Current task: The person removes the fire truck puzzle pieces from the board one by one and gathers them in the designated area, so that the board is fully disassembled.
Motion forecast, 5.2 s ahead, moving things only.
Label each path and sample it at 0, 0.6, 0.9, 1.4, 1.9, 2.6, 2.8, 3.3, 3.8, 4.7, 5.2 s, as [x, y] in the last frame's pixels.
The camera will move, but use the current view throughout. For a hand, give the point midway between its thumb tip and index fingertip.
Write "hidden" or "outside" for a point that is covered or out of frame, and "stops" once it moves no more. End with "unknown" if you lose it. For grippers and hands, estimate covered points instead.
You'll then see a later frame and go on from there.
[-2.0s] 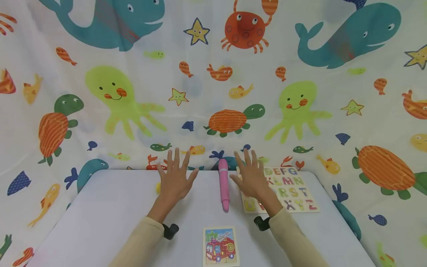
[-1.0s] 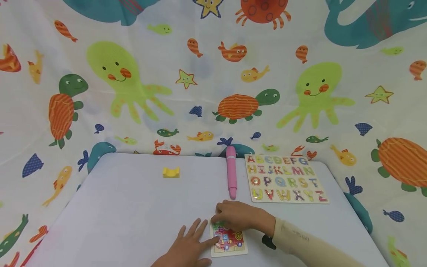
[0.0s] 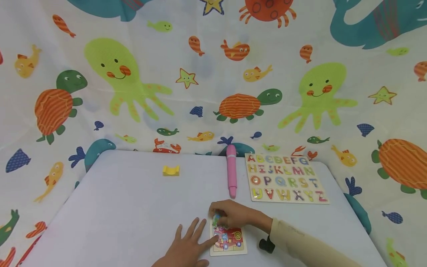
puzzle piece with green tree and sky: [217, 220] [253, 218] [251, 216] hidden hidden [252, 212] stops
puzzle piece with treetop and ladder: [229, 227] [229, 227] [229, 227] [229, 227] [228, 222] [243, 208] [264, 213] [263, 214] hidden hidden [264, 212]
puzzle piece with blue sky and ladder end: [237, 223] [237, 223] [237, 223] [237, 223] [237, 223] [237, 223] [237, 223] [237, 223] [237, 223] [237, 217] [277, 212]
right hand: [210, 223] [249, 217] [246, 215] [234, 217] [221, 227] [239, 212] [260, 213] [260, 214] [243, 216] [235, 215] [273, 212]

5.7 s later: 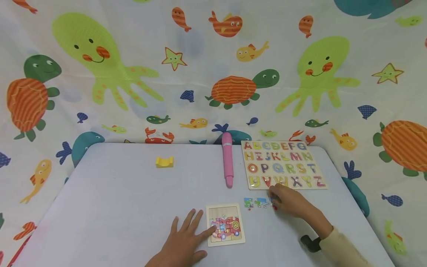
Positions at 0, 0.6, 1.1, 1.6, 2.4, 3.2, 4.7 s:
puzzle piece with fire truck windshield: [215, 224] [215, 224] [215, 225] [214, 224] [247, 218] [249, 217] hidden
puzzle piece with red truck middle: [225, 225] [225, 225] [225, 225] [225, 225] [225, 225] [225, 225] [231, 217]
right hand: [268, 202] [220, 222] [212, 226] [209, 226] [243, 220] [240, 215] [228, 218]

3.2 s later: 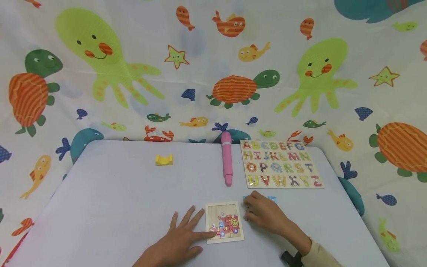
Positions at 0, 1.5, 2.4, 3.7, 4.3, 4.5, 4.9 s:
puzzle piece with red truck middle: [224, 222] [230, 215] [263, 216] hidden [263, 217] stops
puzzle piece with yellow hose reel: [234, 222] [234, 222] [234, 222] [234, 221] [256, 209] [277, 208] [276, 215]
right hand: [240, 213] [228, 216] [258, 216] [228, 220] [253, 212] [274, 213] [271, 216]

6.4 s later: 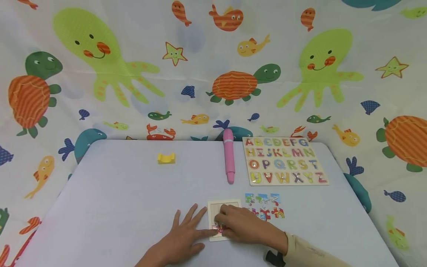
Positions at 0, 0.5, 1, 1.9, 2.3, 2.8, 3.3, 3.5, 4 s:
puzzle piece with truck front bumper: [218, 231] [217, 231] [218, 230] [256, 232] [254, 232] hidden hidden hidden hidden
right hand: [214, 231] [214, 229] [212, 232] [252, 232] [248, 230] [228, 228] [220, 232] [221, 231] [221, 236]

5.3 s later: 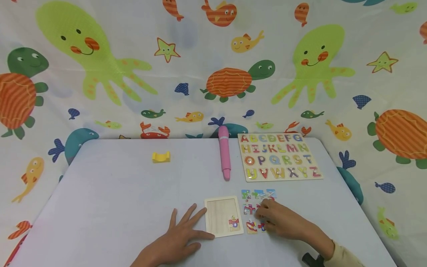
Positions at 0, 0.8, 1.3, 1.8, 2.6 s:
puzzle piece with truck rear wheel: [234, 225] [234, 225] [236, 224] [279, 218] [279, 225]
right hand: [256, 224] [228, 226] [231, 228] [273, 223] [271, 228]

